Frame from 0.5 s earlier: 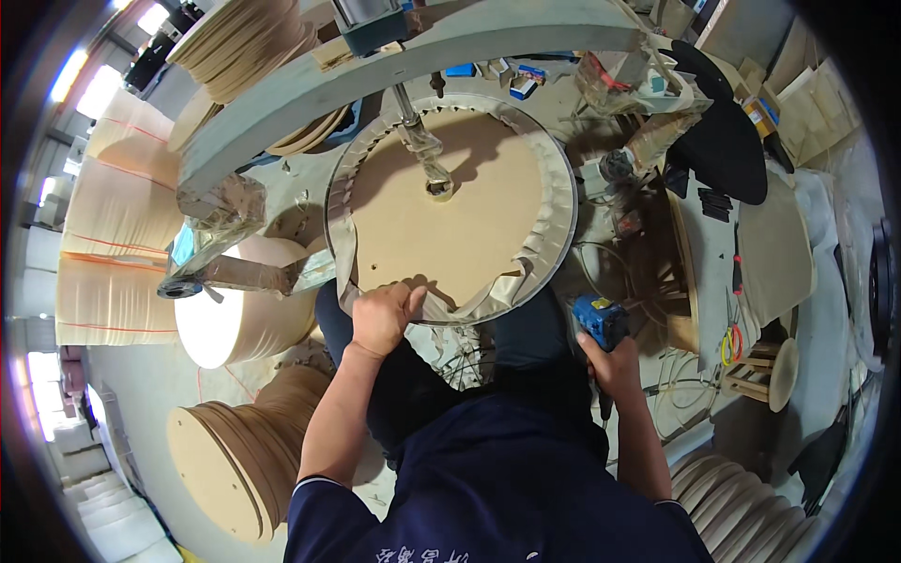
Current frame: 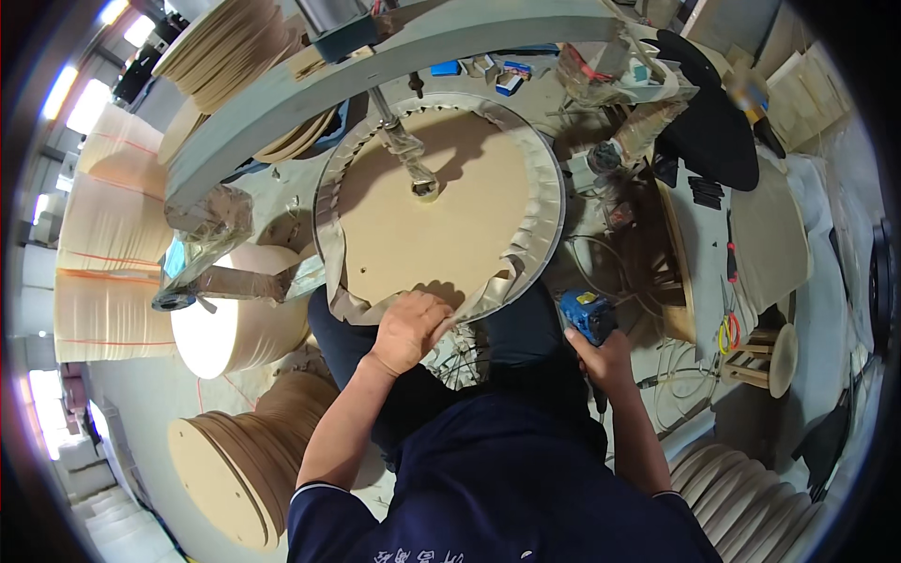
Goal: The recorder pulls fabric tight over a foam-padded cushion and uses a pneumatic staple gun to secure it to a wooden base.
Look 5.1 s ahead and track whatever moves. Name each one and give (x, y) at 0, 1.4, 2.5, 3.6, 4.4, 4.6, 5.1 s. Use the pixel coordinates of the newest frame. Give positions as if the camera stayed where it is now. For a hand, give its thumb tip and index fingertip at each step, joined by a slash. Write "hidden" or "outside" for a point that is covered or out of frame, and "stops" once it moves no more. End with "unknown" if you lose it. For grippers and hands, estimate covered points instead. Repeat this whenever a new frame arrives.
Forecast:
blue pneumatic staple gun: (587, 317) (581, 316) (572, 317) (567, 299) (532, 283) (572, 289) (536, 306)
left hand: (454, 327)/(448, 309) (361, 272)/(358, 272) (500, 284)/(504, 274) (498, 297)/(510, 275) (504, 259)/(492, 252) (509, 292)/(515, 266) (495, 271)/(480, 270)
right hand: (573, 334)/(577, 339) (566, 335)/(572, 334) (559, 338)/(569, 330) (552, 318)/(564, 316) (523, 305)/(536, 299) (556, 307)/(563, 319) (529, 325)/(538, 317)

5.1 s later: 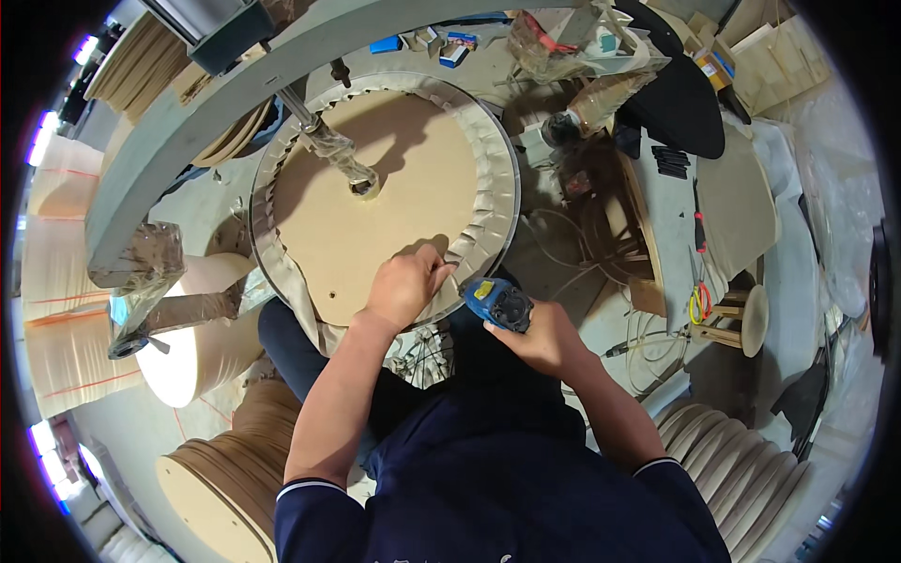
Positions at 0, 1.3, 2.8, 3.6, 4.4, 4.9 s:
blue pneumatic staple gun: (498, 303) (494, 274) (508, 303) (525, 296) (533, 280) (499, 299)
left hand: (451, 268)/(435, 268) (459, 257)/(449, 244) (449, 275)/(439, 269) (448, 287)/(447, 271) (463, 269)/(465, 252) (452, 268)/(438, 265)
right hand: (492, 326)/(502, 313) (488, 301)/(499, 288) (499, 326)/(509, 311) (512, 321)/(522, 311) (514, 304)/(528, 312) (492, 325)/(502, 307)

